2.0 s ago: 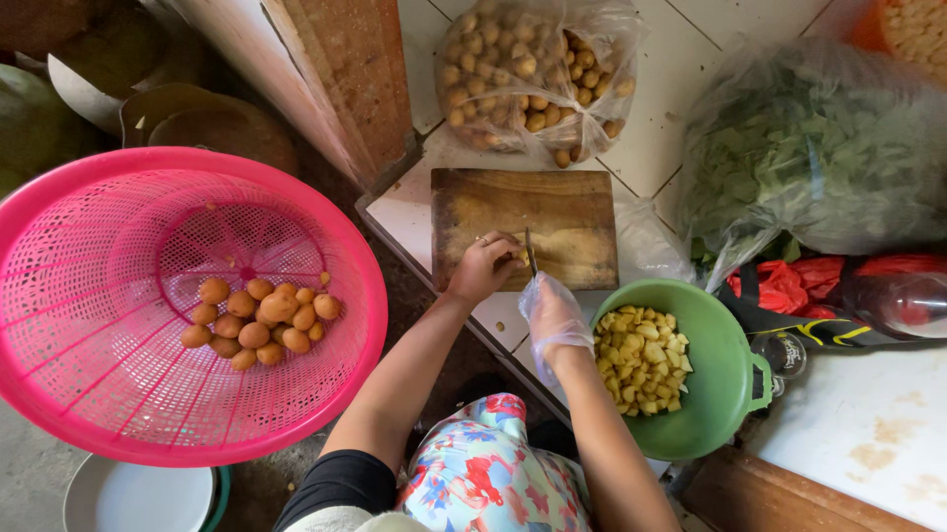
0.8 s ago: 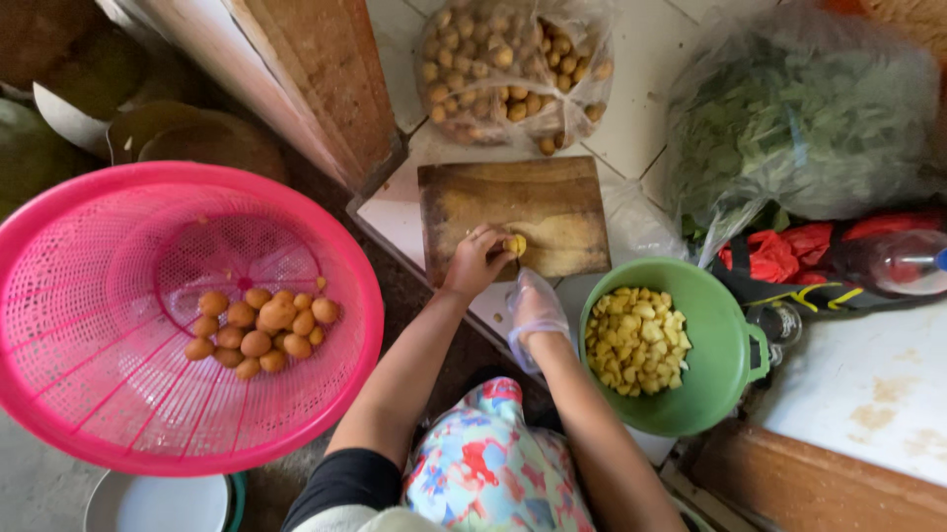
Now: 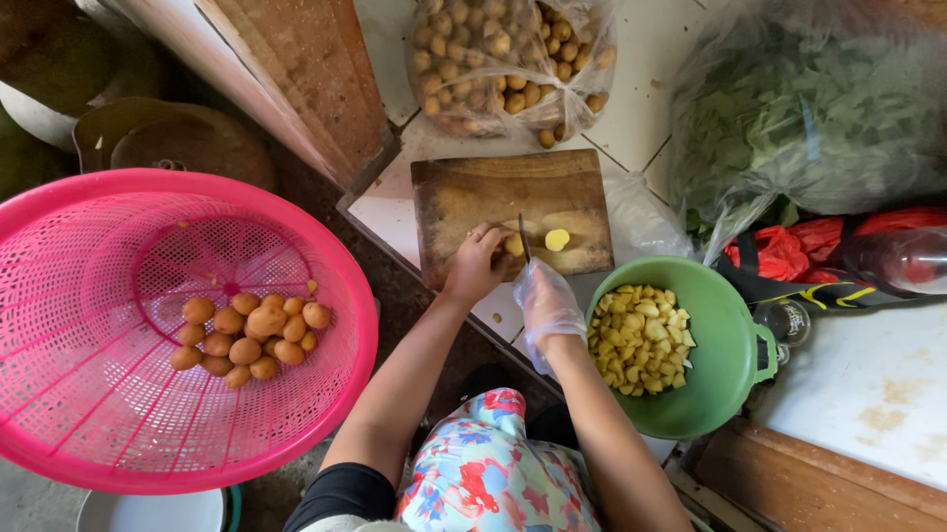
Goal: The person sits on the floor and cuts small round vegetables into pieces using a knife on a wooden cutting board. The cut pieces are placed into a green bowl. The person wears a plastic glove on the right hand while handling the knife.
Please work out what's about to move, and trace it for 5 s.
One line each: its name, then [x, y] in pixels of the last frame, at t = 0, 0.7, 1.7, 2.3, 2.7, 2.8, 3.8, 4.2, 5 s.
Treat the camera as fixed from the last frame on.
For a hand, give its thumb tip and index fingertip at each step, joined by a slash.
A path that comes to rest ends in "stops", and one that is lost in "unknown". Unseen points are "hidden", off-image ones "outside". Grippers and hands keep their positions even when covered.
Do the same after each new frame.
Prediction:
small kitchen knife: [525, 244] [519, 254] [528, 252] [521, 254] [520, 264] [521, 264] [494, 233] [488, 236] [551, 243]
small peeled potato: [513, 245] [515, 241] [512, 249] [515, 250] [516, 248] [517, 248] [630, 338] hidden hidden
yellow potato half: [556, 239] [556, 239] [556, 239] [556, 239] [556, 239] [556, 239] [556, 239] [544, 247] [530, 213]
left hand: [509, 257]/[513, 232] [507, 252]/[511, 230] [511, 261]/[509, 241] [511, 259]/[510, 243] [512, 257]/[512, 243] [512, 257]/[512, 243] [618, 327]/[649, 303] [541, 256]/[553, 240] [513, 239]/[514, 208]
right hand: [535, 284]/[532, 264] [520, 287]/[526, 272] [543, 290]/[540, 272] [534, 293]/[531, 278] [526, 293]/[527, 275] [526, 293]/[527, 273] [507, 307]/[511, 269] [500, 310]/[501, 275] [563, 281]/[562, 260]

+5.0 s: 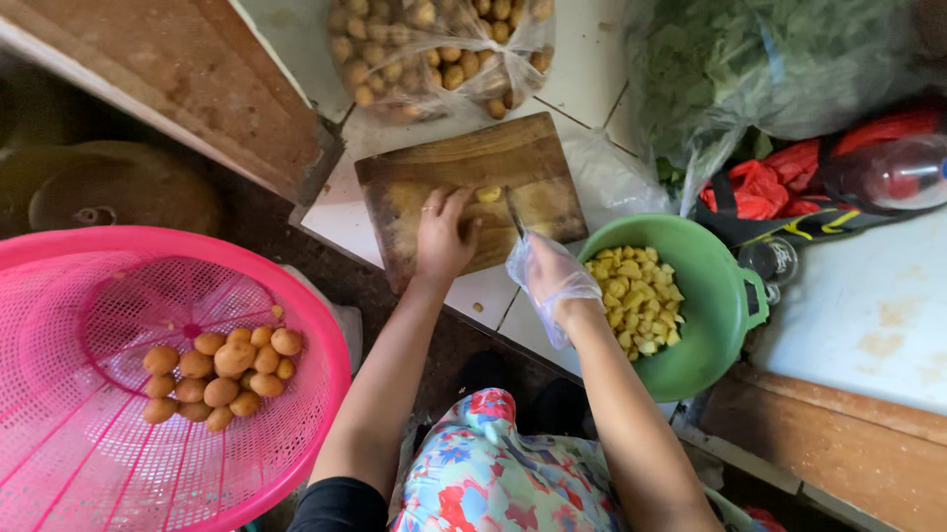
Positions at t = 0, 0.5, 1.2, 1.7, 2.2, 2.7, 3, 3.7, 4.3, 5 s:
small kitchen knife: [516, 220] [520, 215] [489, 225] [485, 229] [513, 245] [491, 230] [489, 231] [498, 216] [466, 208] [440, 228]
yellow potato half: [487, 194] [473, 212] [474, 220] [477, 214] [477, 223] [478, 225] [482, 226] [480, 230] [625, 291] hidden
left hand: [475, 223]/[469, 190] [483, 220]/[466, 204] [472, 225]/[474, 211] [470, 225]/[474, 202] [477, 230]/[480, 212] [478, 239]/[476, 221] [479, 237]/[474, 222] [484, 247]/[477, 218] [609, 300]/[639, 270] [607, 308]/[622, 297]
right hand: [534, 258]/[532, 236] [535, 255]/[534, 233] [506, 266]/[503, 241] [499, 253]/[501, 261] [527, 272]/[524, 263] [511, 275]/[506, 245] [506, 272]/[504, 251] [519, 261]/[514, 236] [499, 303]/[491, 269] [477, 306]/[457, 303]

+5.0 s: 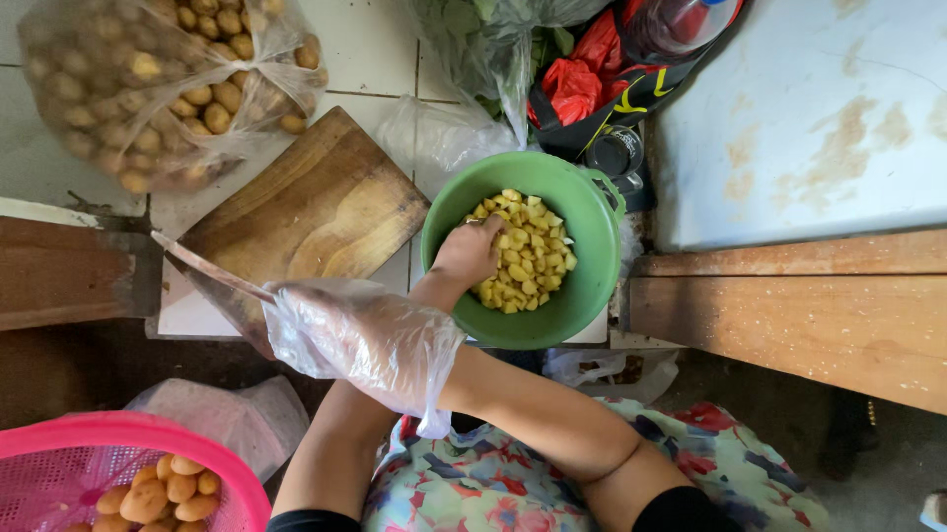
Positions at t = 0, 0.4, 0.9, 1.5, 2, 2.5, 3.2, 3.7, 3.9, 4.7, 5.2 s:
small kitchen knife: [229, 275] [229, 289] [201, 227] [225, 269] [230, 290] [262, 259] [313, 180] [349, 241] [347, 247] [370, 227] [420, 258]
small peeled potato: hidden hidden hidden hidden hidden hidden [305, 191] [349, 197] [353, 201] [403, 223] [412, 226]
left hand: [493, 247]/[501, 231] [494, 238]/[496, 219] [229, 345]/[216, 329] [209, 395]/[208, 382] [186, 355]/[182, 346] [168, 379]/[138, 381] [319, 212]/[288, 165] [357, 225]/[337, 175] [357, 226]/[340, 180] [400, 246]/[399, 208] [409, 247]/[408, 214]
right hand: [317, 329]/[296, 337] [303, 342]/[291, 339] [330, 303]/[308, 261] [317, 318]/[286, 279] [304, 341]/[271, 316] [328, 308]/[301, 289] [383, 238]/[360, 205] [403, 287]/[380, 225] [401, 288]/[378, 223] [419, 271]/[401, 219] [435, 264]/[416, 222]

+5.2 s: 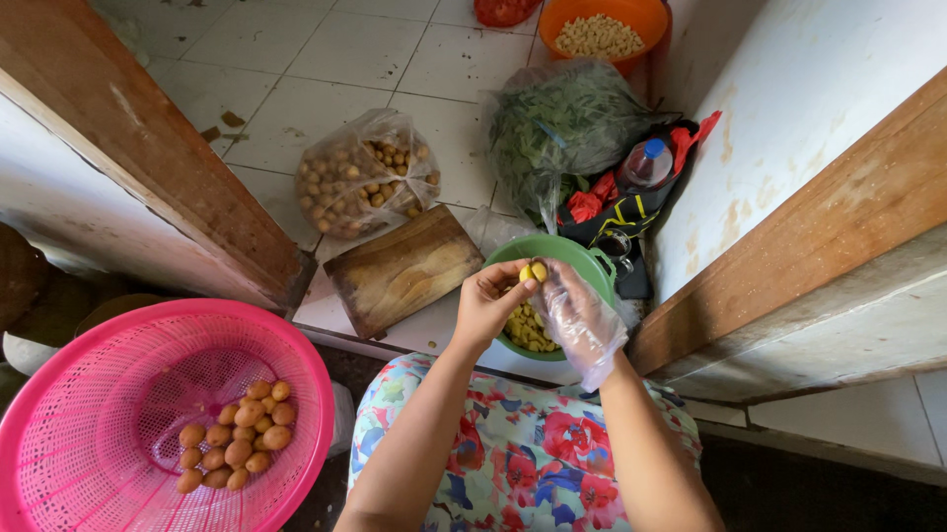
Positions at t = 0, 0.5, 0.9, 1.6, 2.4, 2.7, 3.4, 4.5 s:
small kitchen knife: [539, 281] [530, 264] [531, 267] [539, 277] [541, 277] [546, 275] [529, 264] [552, 263]
small peeled potato: [533, 273] [522, 282] [517, 284] [514, 274] [517, 271] stops
right hand: [547, 283]/[539, 262] [556, 285]/[539, 273] [557, 283]/[539, 281] [550, 292]/[544, 266] [553, 296]/[548, 268] [557, 294]/[549, 269] [548, 296]/[547, 263] [568, 294]/[568, 281]

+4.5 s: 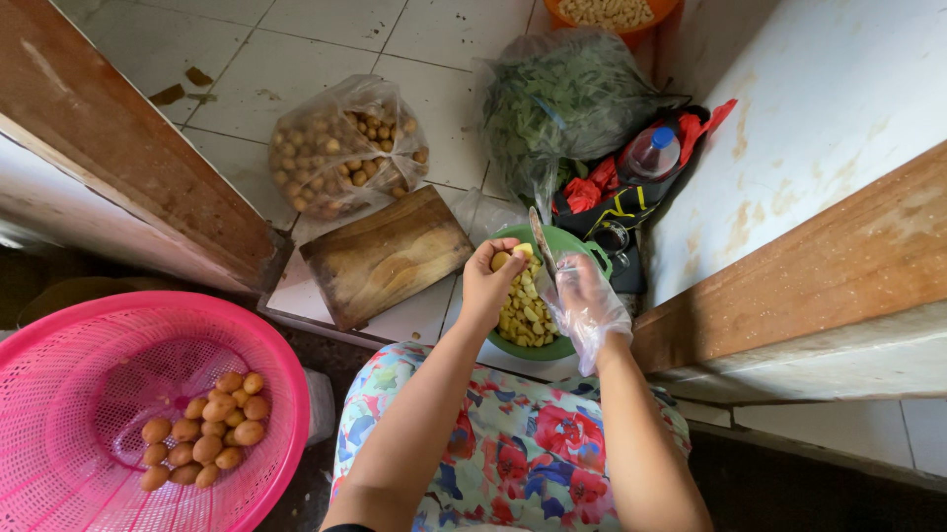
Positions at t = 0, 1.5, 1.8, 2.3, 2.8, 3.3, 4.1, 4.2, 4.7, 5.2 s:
small kitchen knife: [543, 245] [541, 252] [548, 250] [554, 239] [550, 238] [546, 259] [544, 256] [544, 256] [555, 229] [546, 241]
small peeled potato: [513, 256] [523, 265] [529, 269] [521, 256] [522, 250] [530, 248] stops
left hand: [519, 253]/[517, 246] [542, 263]/[534, 259] [550, 271]/[544, 265] [525, 261]/[527, 242] [521, 255]/[516, 243] [530, 252]/[526, 242] [528, 251]/[526, 246] [530, 251]/[528, 248] [527, 250]/[527, 237] [534, 253]/[529, 243]
right hand: [560, 278]/[560, 264] [552, 276]/[546, 257] [558, 270]/[556, 253] [570, 276]/[559, 262] [562, 277]/[557, 259] [549, 283]/[542, 251] [549, 283]/[539, 250] [550, 283]/[541, 251] [570, 270]/[571, 255] [562, 276]/[554, 262]

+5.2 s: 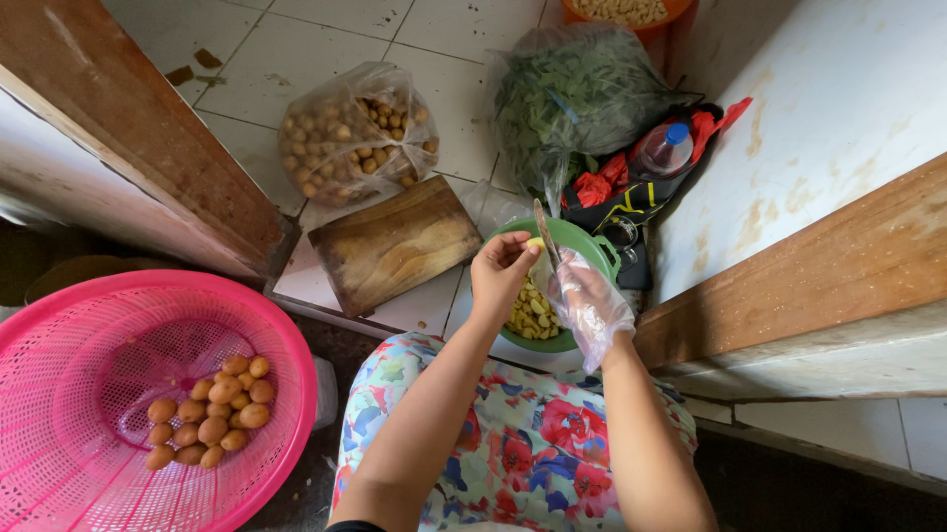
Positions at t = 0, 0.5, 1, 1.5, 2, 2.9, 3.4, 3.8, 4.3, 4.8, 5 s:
small kitchen knife: [546, 236] [543, 250] [556, 240] [565, 256] [514, 241] [486, 261] [491, 252] [493, 231] [530, 232] [516, 237] [511, 243]
small peeled potato: hidden hidden hidden hidden hidden hidden hidden [358, 265] [512, 230] [507, 235] [503, 235]
left hand: [534, 248]/[529, 238] [535, 248]/[532, 242] [542, 257]/[537, 239] [519, 243]/[506, 224] [234, 373]/[231, 361] [286, 367]/[268, 361] [269, 361]/[262, 355] [363, 273]/[352, 251] [516, 243]/[504, 225] [513, 248]/[505, 226] [507, 249]/[500, 229]
right hand: [561, 271]/[553, 257] [553, 273]/[550, 247] [568, 270]/[570, 250] [581, 269]/[570, 255] [535, 269]/[538, 247] [504, 279]/[501, 258] [514, 272]/[509, 250] [517, 260]/[510, 241] [545, 262]/[535, 228] [538, 268]/[527, 239] [534, 269]/[521, 238]

